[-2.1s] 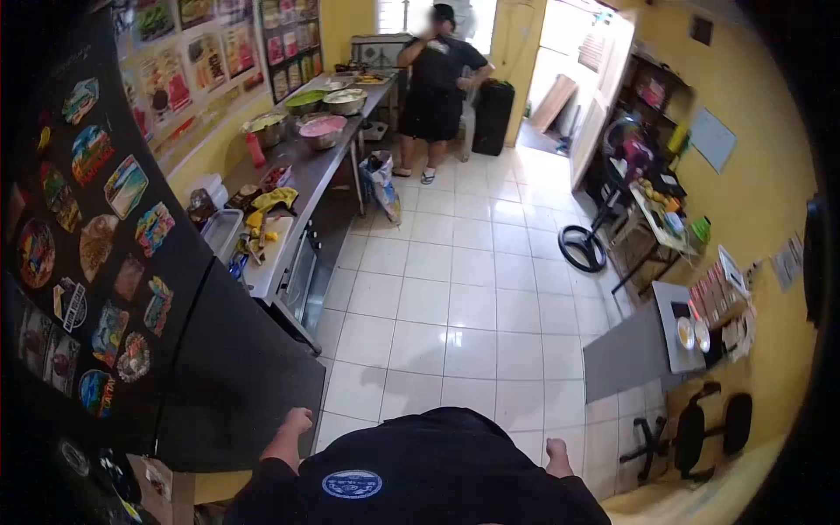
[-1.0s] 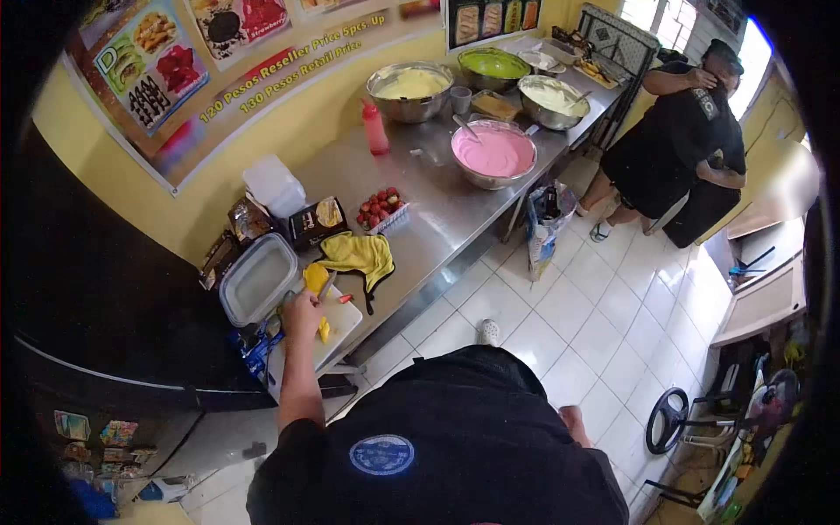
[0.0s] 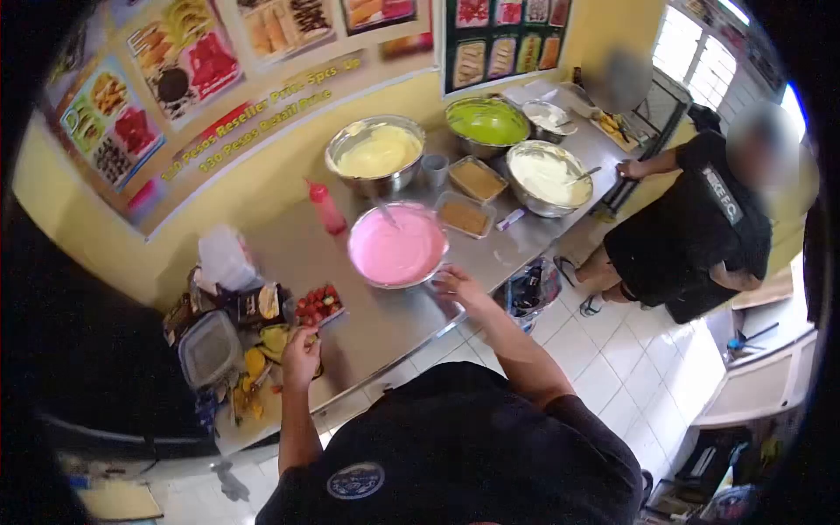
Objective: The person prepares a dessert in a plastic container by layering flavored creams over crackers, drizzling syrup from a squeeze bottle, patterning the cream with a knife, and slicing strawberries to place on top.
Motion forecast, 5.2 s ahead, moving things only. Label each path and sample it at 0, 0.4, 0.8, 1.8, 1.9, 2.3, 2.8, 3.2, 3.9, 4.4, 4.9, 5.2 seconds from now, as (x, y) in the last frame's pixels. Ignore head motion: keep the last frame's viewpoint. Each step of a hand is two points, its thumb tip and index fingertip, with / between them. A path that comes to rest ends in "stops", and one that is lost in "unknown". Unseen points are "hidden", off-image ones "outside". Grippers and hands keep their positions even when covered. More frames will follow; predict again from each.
clear plastic dessert container: (463, 215) (467, 216) (442, 265) (431, 283) (431, 283) (431, 283) (431, 283) (431, 283) (431, 283) (431, 283) (439, 282) (434, 268)
steel bowl of pink cream: (396, 245) (352, 228) stops
red squeeze bottle: (325, 209) (325, 209) (325, 209) (306, 213) (307, 213) (286, 222) (283, 237) (281, 233) (277, 223) stops
metal spoon with pink cream: (386, 215) (386, 215) (386, 215) (386, 215) (386, 215) (386, 215) (386, 215) hidden hidden (346, 200) (346, 222) (343, 230)
left hand: (317, 344)/(311, 334) (310, 347)/(309, 342) (302, 300)/(302, 293) (307, 203)/(295, 204) (314, 204)/(304, 203) (297, 226)/(281, 216) (295, 236)/(302, 234) (399, 233)/(397, 227) (279, 226)/(262, 226) (344, 197)/(347, 195) (332, 215)/(332, 212) (329, 233)/(331, 232)
right hand: (443, 278)/(437, 272) (460, 255)/(462, 240) (427, 297)/(427, 293) (496, 280)/(493, 277) (489, 278)/(486, 274) (460, 267)/(466, 260) (518, 296)/(527, 285) unknown

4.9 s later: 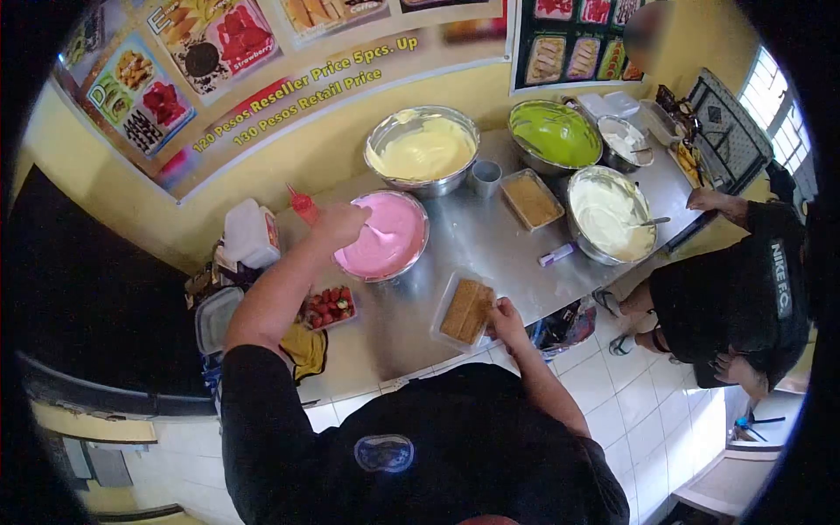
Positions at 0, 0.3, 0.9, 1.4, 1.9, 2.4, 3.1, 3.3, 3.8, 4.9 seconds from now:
clear plastic dessert container: (465, 311) (460, 301) (446, 308) (434, 287) (438, 284) (439, 285) (464, 292) (469, 291) (480, 282) (446, 230)
metal spoon with pink cream: (375, 231) (370, 243) (389, 268) (423, 263) (427, 276) (432, 287) (361, 260) stops
metal spoon with yellow cream: hidden hidden hidden hidden hidden hidden (382, 181) (401, 168) (419, 161) (448, 235)
left hand: (359, 225)/(360, 220) (350, 249)/(354, 246) (372, 287)/(372, 281) (401, 296)/(400, 282) (414, 298)/(412, 289) (413, 299)/(414, 292) (383, 201)/(390, 183) (392, 165)/(398, 161) (410, 162)/(412, 162) (409, 236)/(418, 227)
right hand: (487, 309)/(488, 309) (491, 300)/(491, 298) (473, 313)/(482, 285) (459, 298)/(470, 266) (466, 300)/(476, 273) (464, 303)/(477, 276) (501, 302)/(478, 289) (511, 305)/(488, 286) (508, 266)/(483, 268) (453, 248)/(482, 225)

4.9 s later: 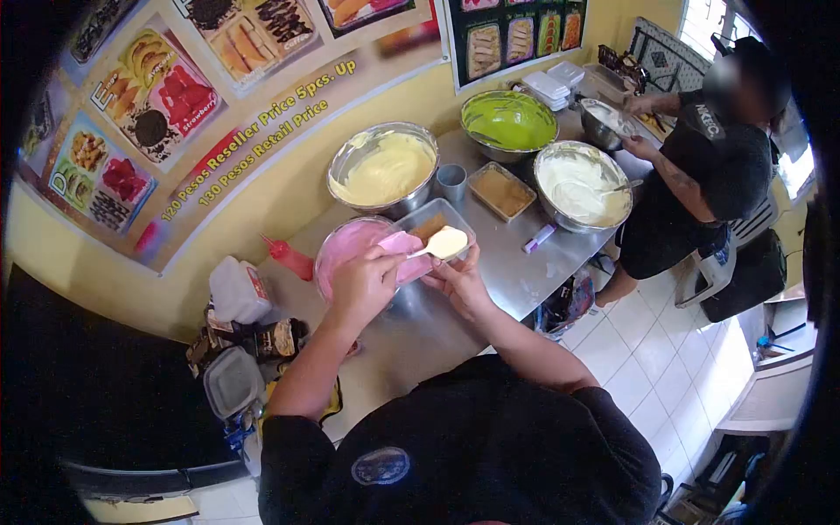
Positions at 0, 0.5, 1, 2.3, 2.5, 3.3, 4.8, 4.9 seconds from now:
clear plastic dessert container: (425, 243) (436, 253) (462, 290) (445, 319) stops
metal spoon with yellow cream: (428, 249) (431, 258) (382, 185) (365, 205) stops
left hand: (390, 260)/(397, 249) (397, 263)/(400, 254) (366, 196)/(364, 193) (202, 355)/(206, 346) (194, 351)/(195, 346) (211, 365)/(210, 361) (424, 330)/(417, 313) (376, 338)/(369, 321)
right hand: (435, 260)/(458, 231) (449, 277)/(475, 244) (478, 305)/(497, 278) (523, 369)/(542, 345) (504, 365)/(517, 339) (508, 372)/(519, 347) (579, 395)/(588, 382) (572, 395)/(581, 384)

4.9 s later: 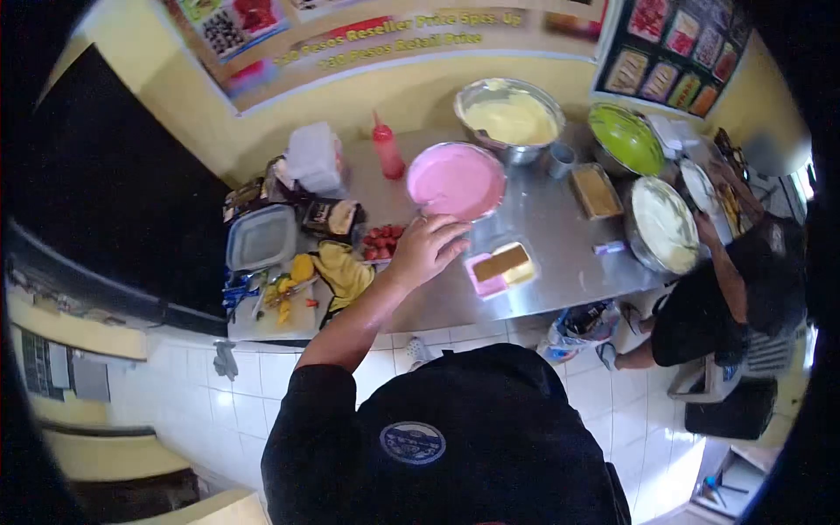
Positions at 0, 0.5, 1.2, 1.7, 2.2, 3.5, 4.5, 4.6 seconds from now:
clear plastic dessert container: (500, 269) (500, 269) (500, 269) (500, 269) (500, 269) (510, 287) (487, 254) (484, 248)
metal spoon with pink cream: (430, 203) (430, 203) (430, 203) (430, 203) (430, 203) (432, 184) (460, 202) (470, 198)
brown graham cracker: hidden hidden (223, 177) (260, 195) (535, 253) (550, 240) stops
left hand: (460, 242)/(462, 224) (242, 200)/(243, 193) (238, 197)/(239, 193) (263, 225)/(265, 219) (492, 266)/(508, 250) (421, 181)/(425, 178) (434, 218)/(438, 209) (440, 214)/(446, 203)
right hand: (560, 408)/(570, 403) (520, 381)/(527, 374) (505, 372)/(512, 364) (537, 359)/(543, 351) (581, 321)/(585, 308) (515, 261)/(515, 254) (514, 268)/(530, 240) (509, 262)/(528, 235)

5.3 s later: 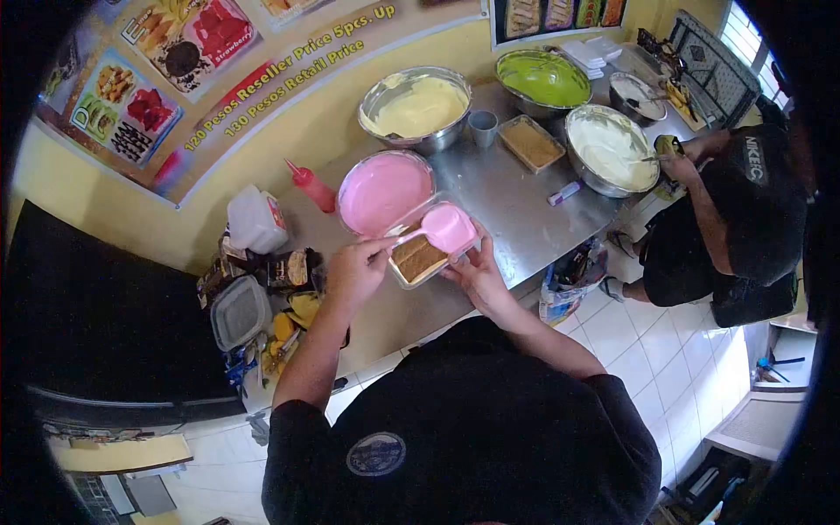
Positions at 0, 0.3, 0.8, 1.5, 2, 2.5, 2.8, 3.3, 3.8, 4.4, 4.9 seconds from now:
clear plastic dessert container: (432, 244) (438, 244) (464, 239) (496, 242) (484, 223) (473, 195) (478, 199) (493, 208) (495, 236) (465, 263) (465, 265)
metal spoon with pink cream: (413, 235) (424, 240) (363, 210) (357, 217) stops
metal spoon with yellow cream: (395, 135) (395, 135) (395, 135) (405, 134) (410, 119) (465, 160) (485, 198) (490, 203) (417, 110) (401, 138) (401, 138)
left hand: (391, 253)/(395, 241) (390, 251)/(395, 241) (354, 217)/(354, 210) (397, 126)/(396, 126) (389, 129)/(390, 127) (429, 172)/(434, 163) (445, 198)/(456, 187) (451, 204)/(458, 194) (399, 124)/(396, 123) (263, 191)/(261, 173) (212, 289)/(214, 279)
right hand: (453, 257)/(470, 220) (459, 262)/(478, 222) (507, 250)/(497, 235) (539, 251)/(513, 230) (511, 211)/(488, 211) (485, 208)/(510, 180) (495, 217)/(516, 188) (507, 230)/(534, 198) (515, 251)/(534, 226) (504, 265)/(510, 249) (530, 272)/(537, 260)

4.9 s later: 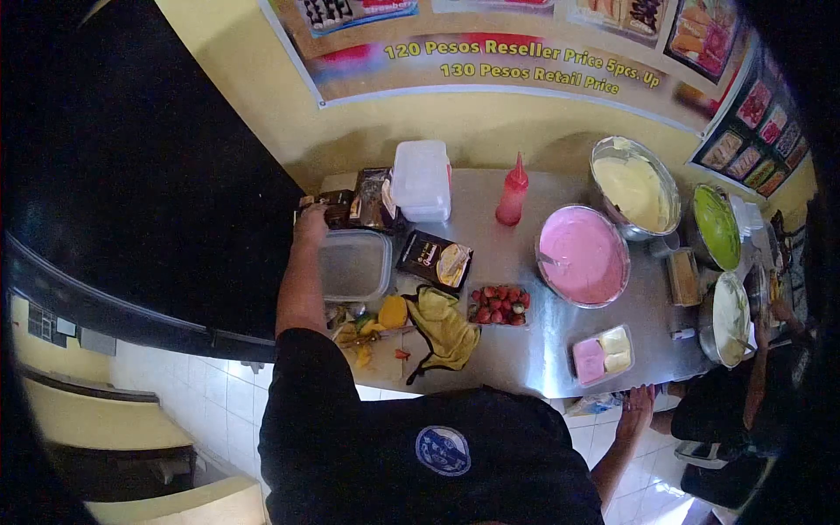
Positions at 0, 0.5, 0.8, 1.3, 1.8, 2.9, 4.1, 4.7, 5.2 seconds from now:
brown graham cracker: hidden hidden hidden hidden hidden (461, 318) (619, 362) (627, 346) (619, 353)
brown graham cracker: hidden hidden hidden hidden hidden hidden (685, 372) (622, 373) (615, 373)
left hand: (323, 220)/(330, 209) (322, 208)/(325, 198) (328, 218)/(329, 212) (321, 204)/(323, 197) (340, 245)/(332, 235) (464, 332)/(454, 319) (616, 357)/(620, 348) (623, 345)/(631, 330) (608, 369)/(612, 354)
right hand: (648, 393)/(651, 383) (644, 392)/(651, 380) (641, 389)/(647, 378) (640, 386)/(645, 375) (644, 375)/(649, 362) (671, 378)/(668, 365) (684, 381)/(684, 373) (644, 365)/(652, 348) (630, 363)/(631, 350)

